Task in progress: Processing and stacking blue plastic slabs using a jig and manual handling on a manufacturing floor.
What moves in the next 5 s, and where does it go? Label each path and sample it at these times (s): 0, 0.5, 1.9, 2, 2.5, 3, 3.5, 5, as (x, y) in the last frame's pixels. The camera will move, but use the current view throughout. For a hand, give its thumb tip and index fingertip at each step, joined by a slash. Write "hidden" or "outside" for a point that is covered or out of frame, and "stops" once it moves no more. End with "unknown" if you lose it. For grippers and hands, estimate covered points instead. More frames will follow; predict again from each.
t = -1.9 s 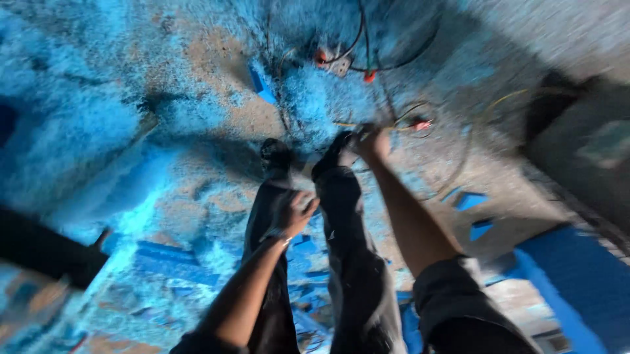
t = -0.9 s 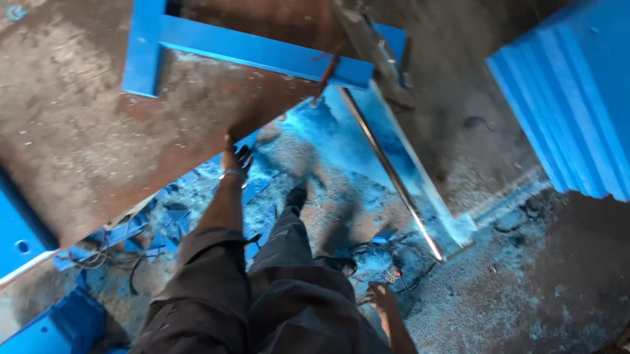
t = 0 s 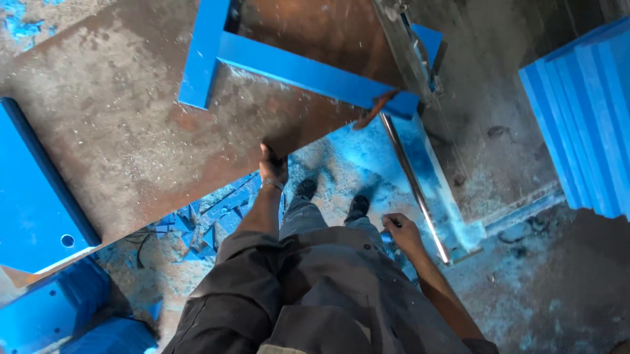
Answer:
blue plastic slab with four holes: (622, 108) (622, 108) (622, 108) (622, 108) (601, 29) (574, 39) (551, 98) (348, 36)
rusty sliding table with clamped blue jig: (182, 118) (176, 106) (166, 74) (169, 78) (176, 93) stops
left hand: (259, 144)/(271, 137) (263, 149)/(272, 149) (299, 83)/(291, 53) (304, 83)/(292, 57) (335, 81)/(328, 68) (376, 56)/(370, 50) outside (272, 30)/(248, 28)
right hand: (386, 217)/(387, 216) (389, 125)/(401, 106) (400, 126)/(398, 100) (433, 104)/(442, 88) (620, 37)/(605, 66) (595, 67)/(592, 80) (591, 128)/(572, 144) (394, 37)/(401, 52)

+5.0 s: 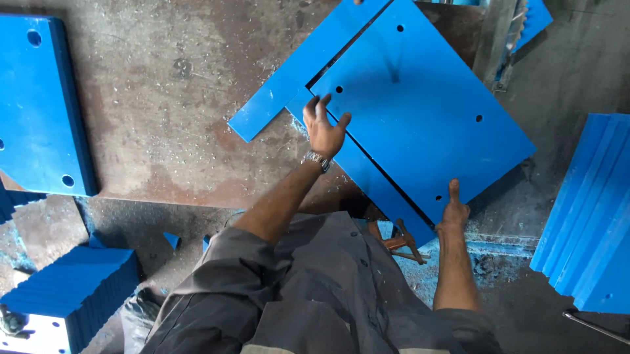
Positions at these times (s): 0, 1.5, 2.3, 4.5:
blue plastic slab with four holes: (418, 110) (411, 110) (411, 109) (402, 69)
triangular blue plastic offcut: (534, 20) (534, 20) (534, 20) (548, 19)
left hand: (349, 116)/(328, 96) (341, 124)/(350, 95) (343, 115)/(348, 91) (354, 102)/(353, 78)
right hand: (450, 181)/(448, 183) (428, 188)/(443, 193) (427, 189)/(438, 188) (550, 8)/(563, 6)

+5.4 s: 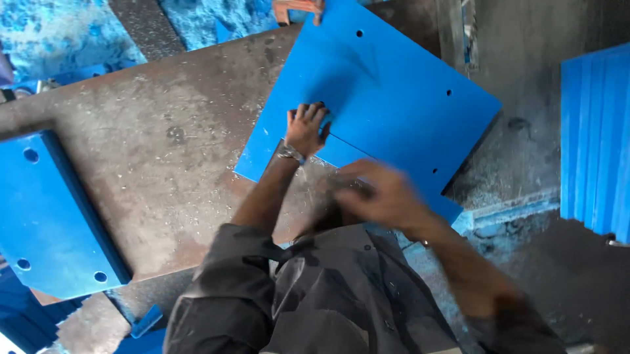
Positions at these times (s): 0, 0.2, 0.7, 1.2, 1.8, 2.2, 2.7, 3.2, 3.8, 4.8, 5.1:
blue plastic slab with four holes: (399, 103) (400, 104) (399, 115) (399, 110) (393, 103) (378, 97) stops
red plug on green cable: hidden hidden hidden hidden hidden (352, 263) (352, 263) (352, 263) (351, 299) (351, 289) (349, 284)
left hand: (326, 127)/(324, 108) (313, 108)/(305, 86) (318, 105)/(294, 65) (315, 101)/(296, 61) (314, 105)/(292, 57) (317, 109)/(303, 76) (361, 298)/(363, 291) (362, 323)/(363, 319) (370, 325)/(369, 321) (375, 322)/(374, 317) (374, 321)/(373, 317)
right hand: (340, 197)/(339, 176) (497, 153)/(504, 147) (449, 177)/(457, 177) (442, 171)/(451, 176) (440, 170)/(447, 176) (480, 222)/(484, 221) (359, 307)/(357, 305) (349, 312)/(348, 316) (365, 308)/(367, 313) (370, 305)/(373, 308) (369, 302)/(372, 305)

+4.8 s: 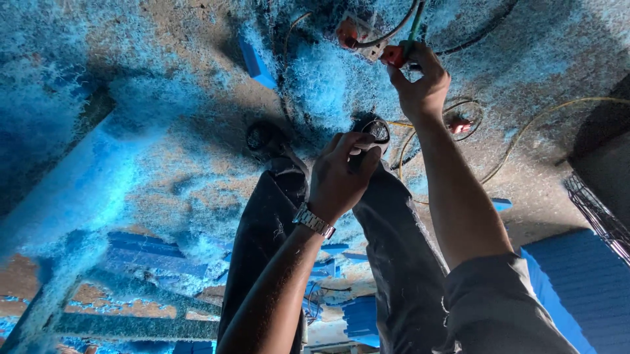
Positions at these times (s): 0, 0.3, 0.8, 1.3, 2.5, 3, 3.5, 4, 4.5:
rusty sliding table with clamped blue jig: (178, 345) (178, 345) (178, 345) (178, 345) (178, 345) (178, 345) (178, 345) (178, 345) outside
red plug on green cable: (393, 56) (388, 55) (382, 60) (377, 66) outside stops
left hand: (377, 150)/(369, 140) (375, 150)/(367, 139) (375, 151)/(366, 140) (366, 153)/(361, 145) outside outside outside outside outside
right hand: (389, 65)/(400, 49) (384, 64)/(397, 45) (384, 69)/(396, 56) (374, 79)/(388, 64) outside outside outside outside outside

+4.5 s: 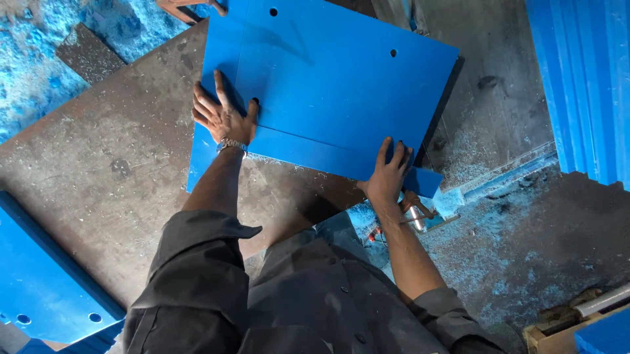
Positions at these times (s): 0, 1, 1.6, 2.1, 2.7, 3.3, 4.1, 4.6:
blue plastic slab with four holes: (340, 77) (351, 81) (337, 75) (334, 74) (333, 75) (327, 75) (320, 69) (315, 71)
rusty sliding table with clamped blue jig: (162, 167) (161, 168) (169, 164) (166, 167) (168, 167) (169, 163) (168, 162) (181, 176)
left hand: (254, 103)/(212, 70) (254, 100)/(211, 71) (253, 103)/(213, 70) (253, 101)/(213, 71) (253, 102)/(213, 70) (253, 101)/(213, 68) (249, 99)/(212, 65) (254, 114)/(225, 91)
right hand: (355, 183)/(390, 137) (352, 183)/(388, 137) (353, 181)/(389, 138) (354, 182)/(390, 137) (352, 183)/(389, 138) (354, 181)/(390, 137) (351, 179)/(390, 135) (366, 163)/(390, 135)

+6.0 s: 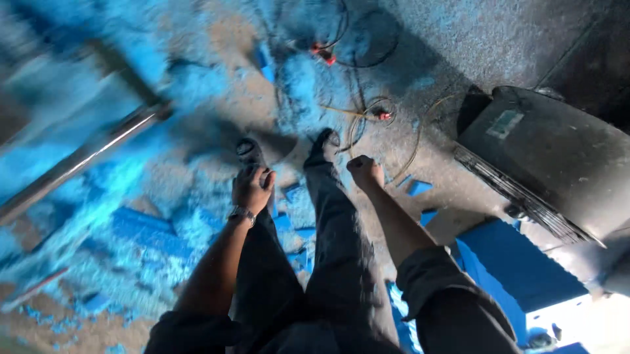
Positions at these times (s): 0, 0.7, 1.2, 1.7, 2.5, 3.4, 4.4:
red plug on green cable: (330, 60) (324, 63) (321, 60) (340, 68) (345, 81) (345, 81) hidden
left hand: (275, 173)/(267, 170) (302, 69)/(303, 57) (299, 66)/(300, 61) (303, 69)/(303, 55) (282, 165)/(276, 161) (180, 291)/(182, 284) (55, 348)/(66, 338)
right hand: (349, 167)/(353, 167) (315, 82)/(324, 66) (315, 77)/(321, 70) (338, 77)/(341, 70) (334, 167)/(337, 166) (269, 224)/(266, 218) outside

